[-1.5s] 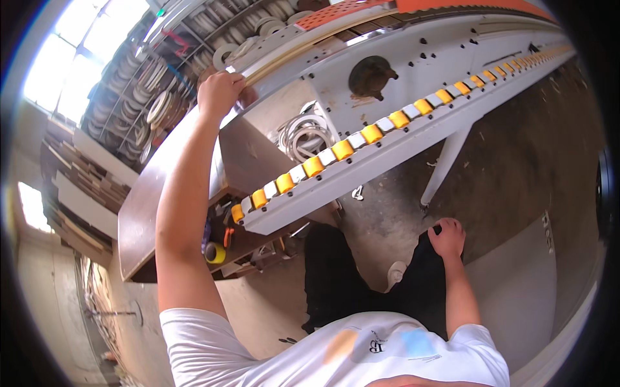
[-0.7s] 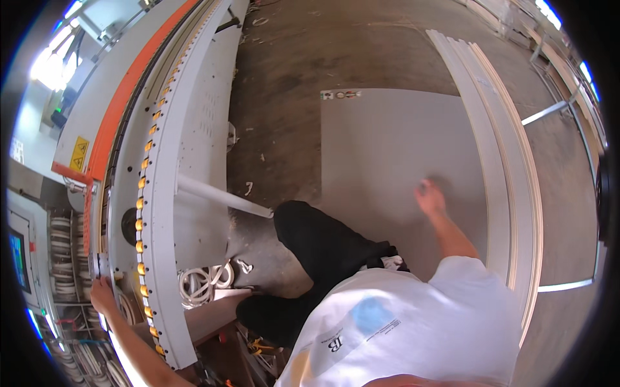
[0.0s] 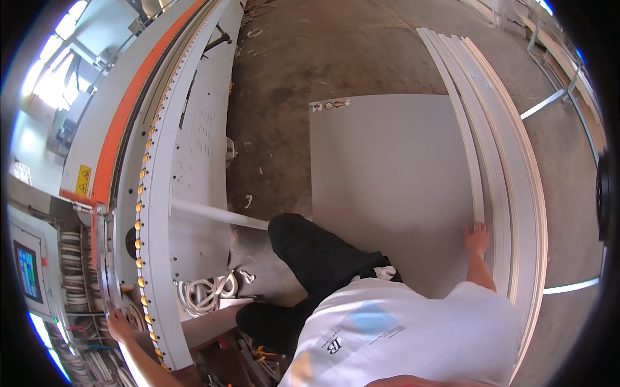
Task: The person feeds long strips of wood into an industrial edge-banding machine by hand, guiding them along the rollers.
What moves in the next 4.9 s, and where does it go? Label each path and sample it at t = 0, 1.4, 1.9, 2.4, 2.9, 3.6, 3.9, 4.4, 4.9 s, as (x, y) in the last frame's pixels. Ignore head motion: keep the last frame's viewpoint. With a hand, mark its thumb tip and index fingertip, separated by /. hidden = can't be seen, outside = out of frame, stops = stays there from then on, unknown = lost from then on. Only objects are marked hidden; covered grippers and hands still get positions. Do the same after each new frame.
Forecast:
long pale wood strip: (478, 201) (438, 69) outside (86, 354) (147, 375) (136, 362) (135, 373) (131, 376) (128, 365)
left hand: (115, 309)/(117, 312) (121, 326)/(123, 334) (95, 346)/(77, 343) (103, 316)/(80, 295) outside/(160, 371) (157, 361)/(144, 352) outside/(146, 384) (130, 341)/(128, 340) (118, 312)/(121, 314)
right hand: (466, 229)/(482, 222) (452, 112)/(472, 98) outside (183, 259)/(137, 219) (196, 127)/(160, 132) (171, 314)/(152, 319) (247, 255)/(231, 248) (284, 248)/(274, 239) (284, 244)/(277, 235)

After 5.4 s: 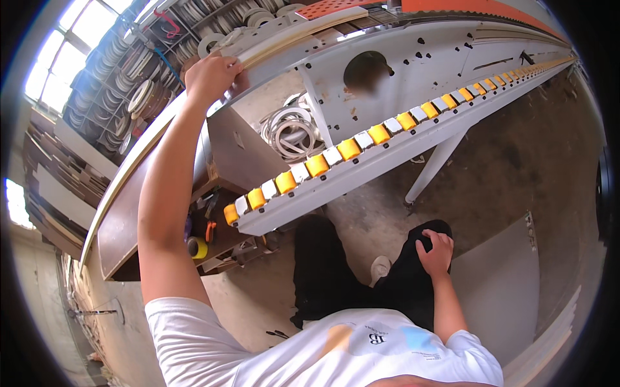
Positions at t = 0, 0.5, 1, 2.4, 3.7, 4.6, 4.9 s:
long pale wood strip: (174, 108) (185, 99) (215, 78) (185, 100) (215, 77) (244, 62) (279, 40)
left hand: (239, 66)/(237, 76) (258, 55)/(254, 59) (303, 35)/(297, 38) (184, 107)/(180, 105) (161, 129)/(158, 127) (203, 92)/(199, 92) (237, 69)/(232, 71)

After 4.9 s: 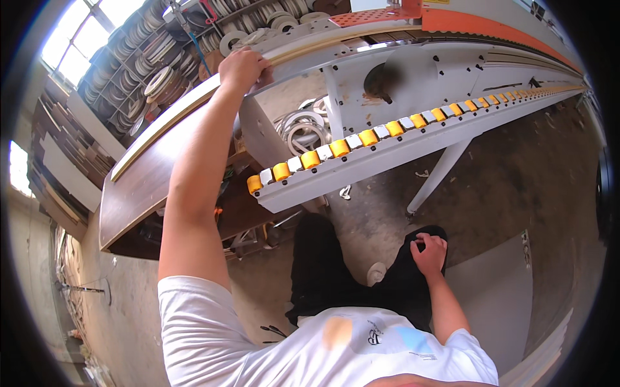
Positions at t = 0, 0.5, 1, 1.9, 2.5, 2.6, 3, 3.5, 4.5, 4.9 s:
long pale wood strip: (305, 44) (312, 40) (299, 47) (325, 36) (324, 34) (327, 31) (311, 28) (297, 30) hidden hidden
long pale wood strip: hidden hidden hidden hidden hidden hidden outside outside (478, 376) (531, 359)
left hand: (264, 64)/(259, 66) (213, 91)/(212, 88) (162, 126)/(159, 126) (231, 76)/(225, 79) (253, 57)/(253, 50) (254, 56)/(256, 49) (247, 63)/(245, 59) (243, 57)/(233, 62) (254, 54)/(253, 54) (289, 89)/(276, 93)
right hand: (414, 243)/(418, 237) (420, 247)/(425, 241) (414, 244)/(418, 238) (412, 241)/(416, 236) (459, 298)/(467, 297) (463, 332)/(470, 334) outside outside (453, 378)/(448, 381) (511, 365)/(506, 370)

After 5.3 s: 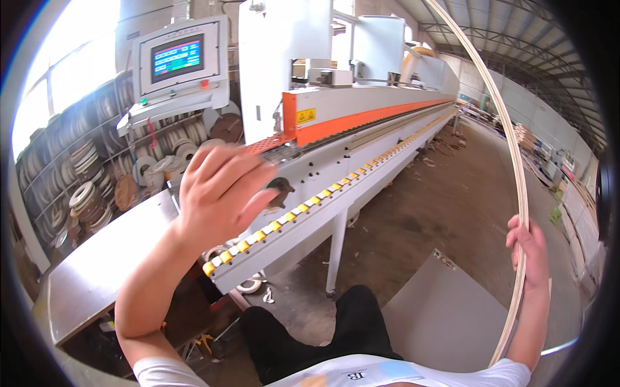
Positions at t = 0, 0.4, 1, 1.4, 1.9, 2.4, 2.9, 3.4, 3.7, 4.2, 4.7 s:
long pale wood strip: (523, 205) (323, 181) (233, 264) (217, 244) (133, 219) (144, 210) (151, 207) (158, 202) (168, 197) (153, 205) (138, 214)
left hand: (267, 193)/(267, 169) (301, 188)/(329, 161) (202, 291)/(191, 256) (207, 256)/(206, 238) (116, 244)/(114, 233) (195, 194)/(191, 194) (199, 183)/(194, 187) (207, 180)/(201, 185) (227, 170)/(219, 172) (188, 193)/(188, 191) (124, 226)/(120, 225)
right hand: (519, 225)/(512, 227) (409, 281)/(416, 242) (377, 207)/(368, 193) (264, 247)/(251, 234) (346, 293)/(346, 280) (344, 306)/(345, 297) (346, 304)/(348, 296) (336, 304)/(337, 297) (337, 303)/(339, 297) (344, 300)/(346, 295) (343, 301)/(345, 296)

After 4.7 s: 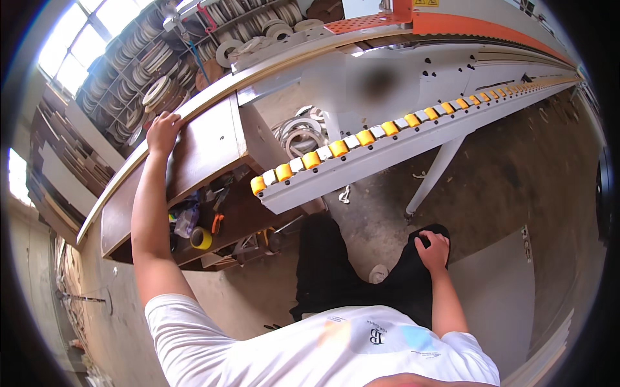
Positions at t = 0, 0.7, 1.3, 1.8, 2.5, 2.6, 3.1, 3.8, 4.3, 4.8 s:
long pale wood strip: (199, 103) (213, 91) (249, 75) (242, 79) (268, 65) (275, 61) (300, 54) (294, 53) (322, 43) (326, 44)
left hand: (180, 119)/(177, 118) (242, 80)/(235, 83) (241, 85)/(241, 81) (176, 123)/(173, 122) (241, 82)/(230, 87) (251, 75)/(240, 81) (223, 93)/(221, 89) (230, 87)/(226, 87) (220, 93)/(216, 90) (225, 90)/(219, 89)

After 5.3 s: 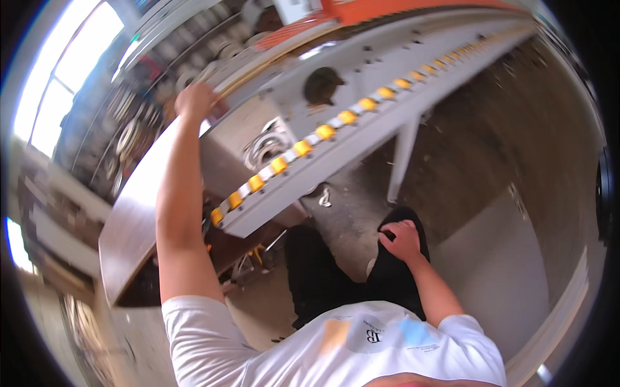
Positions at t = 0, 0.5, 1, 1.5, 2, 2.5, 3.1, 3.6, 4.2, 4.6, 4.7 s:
long pale wood strip: (276, 53) (256, 50) (222, 47) (236, 60) hidden hidden hidden hidden hidden hidden hidden
long pale wood strip: hidden hidden (468, 377) (477, 349) (506, 335) (594, 263) hidden (253, 228) (230, 178) (153, 165) (153, 163)
left hand: (211, 99)/(204, 100) (212, 97)/(209, 90) (189, 110)/(183, 113) (190, 111)/(186, 115) (185, 112)/(177, 126) (219, 140)/(212, 140) unknown
right hand: (381, 235)/(383, 231) (475, 308)/(482, 307) outside (462, 354)/(464, 363) (483, 344)/(487, 348) (575, 285)/(581, 274) (490, 335)/(536, 209) (474, 187)/(470, 147) (280, 175)/(253, 162) (380, 207)/(381, 187) (392, 218)/(395, 199)

